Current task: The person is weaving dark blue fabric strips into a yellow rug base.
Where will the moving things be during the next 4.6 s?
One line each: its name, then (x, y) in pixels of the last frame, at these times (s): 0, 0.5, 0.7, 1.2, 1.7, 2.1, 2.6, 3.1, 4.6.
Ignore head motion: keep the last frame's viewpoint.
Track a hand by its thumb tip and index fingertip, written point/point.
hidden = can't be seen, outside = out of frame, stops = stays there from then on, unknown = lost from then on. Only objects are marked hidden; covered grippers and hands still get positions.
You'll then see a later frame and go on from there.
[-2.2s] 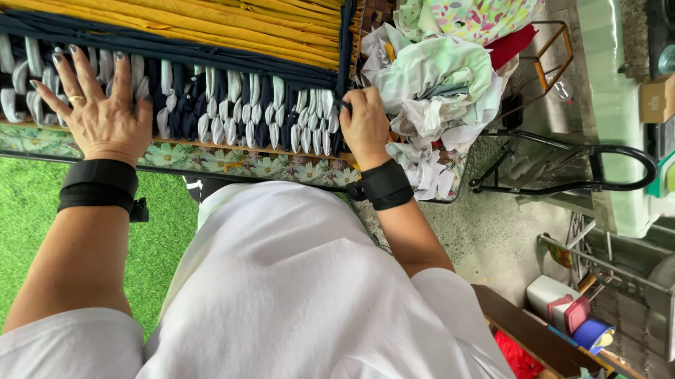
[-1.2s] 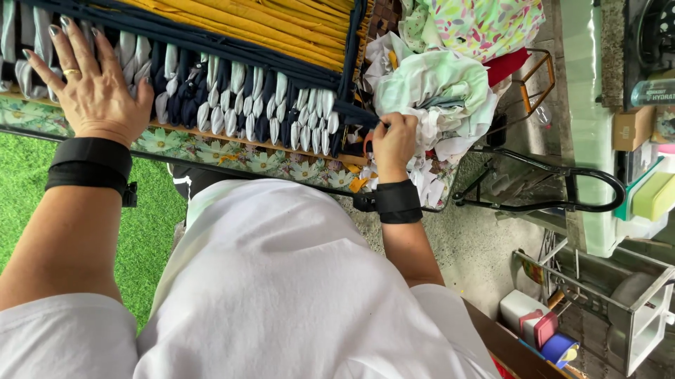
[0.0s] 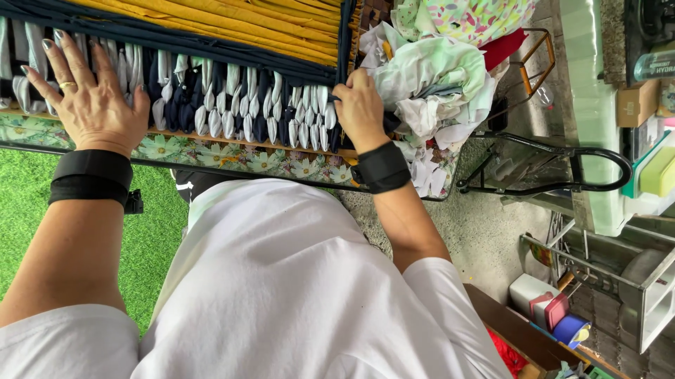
dark blue fabric strip: (388, 121) (384, 113) (413, 133) (376, 109) (419, 143) (389, 134) (398, 155) (394, 154) (403, 157)
left hand: (141, 89)/(90, 45) (144, 87)/(95, 42) (147, 83)/(101, 36) (203, 86)/(201, 37) (341, 117)/(343, 118) (327, 113)/(316, 105) (330, 115)/(322, 107) (330, 109)/(332, 106) (337, 105)/(334, 108)
right hand: (338, 104)/(336, 95) (414, 123)/(423, 114) (355, 106)/(357, 93) (388, 108)/(390, 100) (433, 152)/(432, 143) (389, 142)/(387, 135) (359, 109)/(364, 106) (358, 106)/(359, 99) (370, 116)/(368, 111)

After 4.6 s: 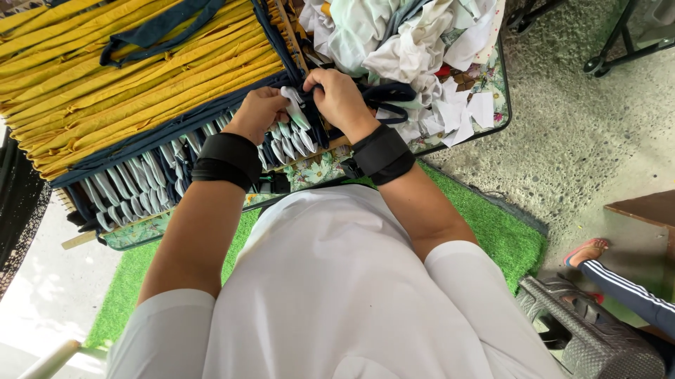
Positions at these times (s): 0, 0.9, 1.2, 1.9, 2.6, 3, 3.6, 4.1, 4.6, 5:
dark blue fabric strip: (386, 97) (401, 93) (401, 93) (391, 98) (396, 102) (399, 104) (398, 102) (402, 107) stops
left hand: (288, 98)/(289, 102) (305, 97)/(300, 103) (292, 95)/(291, 100) (290, 102)/(306, 92) (297, 98)/(283, 94) (305, 99)/(303, 100) (310, 93)/(309, 96) (307, 105)/(305, 100) (311, 105)/(305, 108) (309, 106)/(311, 106)
right hand: (315, 88)/(309, 86) (346, 86)/(338, 81) (340, 84)/(333, 78) (322, 76)/(319, 68) (332, 83)/(329, 76) (341, 86)/(337, 78) (329, 82)/(328, 75) (345, 89)/(342, 82) stops

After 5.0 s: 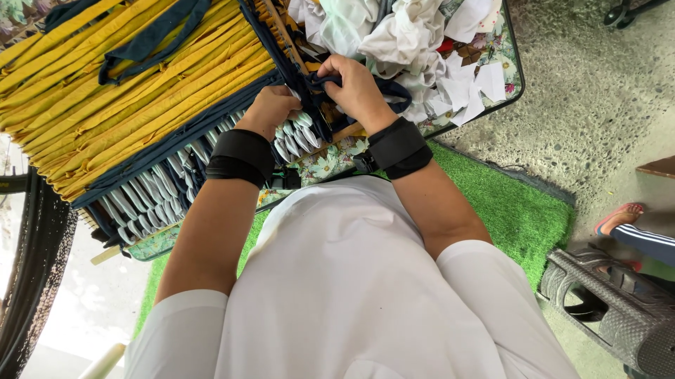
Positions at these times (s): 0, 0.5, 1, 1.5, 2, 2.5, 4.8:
dark blue fabric strip: (390, 91) (381, 85) (380, 79) (380, 78) (389, 77) (383, 76) (37, 252)
left hand: (299, 104)/(301, 103) (299, 102)/(303, 97) (298, 98)/(299, 89) (291, 89)/(299, 88) (295, 90)/(297, 87) (291, 89)/(298, 86) outside
right hand: (327, 85)/(323, 73) (312, 97)/(311, 88) (304, 87)/(309, 72) (304, 96)/(308, 81) (314, 74)/(310, 68) (301, 96)/(311, 85) (92, 187)/(60, 137)

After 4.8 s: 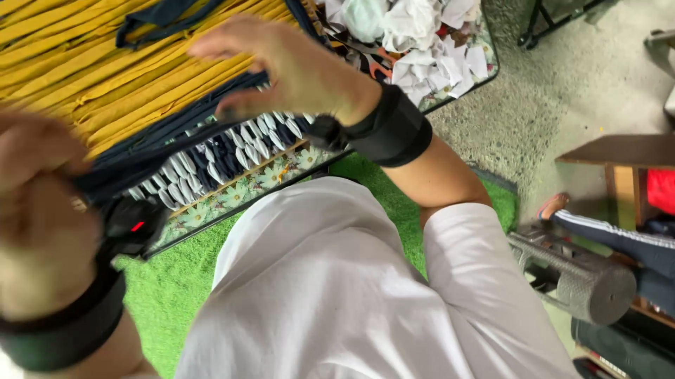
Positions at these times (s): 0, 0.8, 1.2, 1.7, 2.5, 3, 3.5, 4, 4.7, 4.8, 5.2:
dark blue fabric strip: (163, 156) (351, 87) (392, 72) (388, 76) (389, 78) (393, 76) (390, 74) (192, 173) (175, 161) (173, 160) (157, 120)
left hand: (25, 157)/(44, 149) (316, 81)/(308, 84) (306, 77)/(306, 80) (305, 79)/(295, 87) (300, 87)/(293, 85) (318, 84)/(310, 92) (307, 98)/(297, 87) (53, 250)/(59, 252) (26, 237)/(37, 232) (18, 234)/(30, 229) (93, 113)/(114, 108)

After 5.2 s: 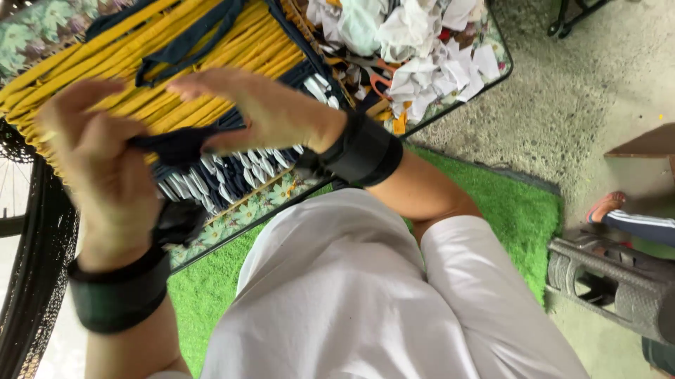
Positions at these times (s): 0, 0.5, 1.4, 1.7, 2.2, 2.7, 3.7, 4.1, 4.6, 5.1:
dark blue fabric strip: (179, 144) (446, 31) (402, 78) (367, 74) (398, 72) (393, 81) (224, 158) (217, 189) (211, 165) (374, 82)
left hand: (124, 142)/(142, 136) (312, 103)/(324, 98) (317, 86)/(311, 99) (313, 96)/(311, 96) (312, 88)/(310, 93) (312, 93)/(319, 90) (118, 211)/(116, 211) (105, 276)/(111, 267) (104, 223)/(106, 222) (300, 62)/(302, 59)
right hand: (209, 143)/(180, 81) outside (332, 69)/(330, 57) (331, 71)/(328, 55) (328, 69)/(322, 59) (324, 100)/(327, 93) (333, 94)/(339, 93) (337, 89)/(331, 88) (303, 69)/(304, 41) outside

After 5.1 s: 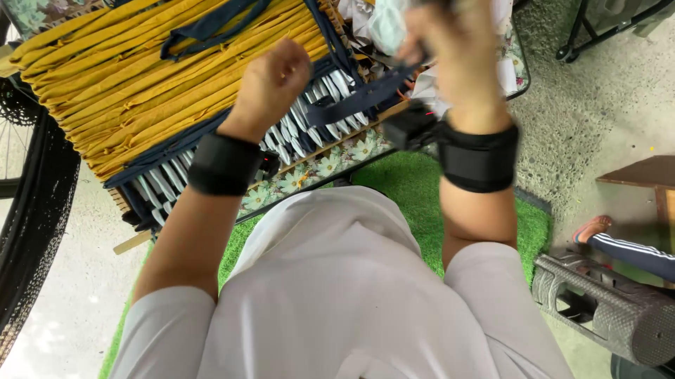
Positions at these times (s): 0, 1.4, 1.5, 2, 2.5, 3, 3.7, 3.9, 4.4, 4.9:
dark blue fabric strip: (369, 97) (399, 103) (395, 103) (219, 156) (214, 174) (260, 84) (447, 76) (371, 90) (317, 96) (300, 93)
left hand: (304, 66)/(306, 64) (324, 99)/(319, 86) (315, 101)/(312, 90) (104, 215)/(118, 200) (94, 237)/(105, 220) (228, 73)/(232, 56) (324, 94)/(308, 90) (313, 84)/(302, 55) (310, 90)/(309, 89) (296, 98)/(292, 83)
right hand: (420, 14)/(417, 24) (318, 94)/(328, 99) (324, 90)/(329, 92) (332, 92)/(336, 91) (339, 99)/(344, 101) (250, 111)/(245, 76) outside (369, 57)/(369, 49) (316, 90)/(315, 84) (307, 76)/(313, 78)

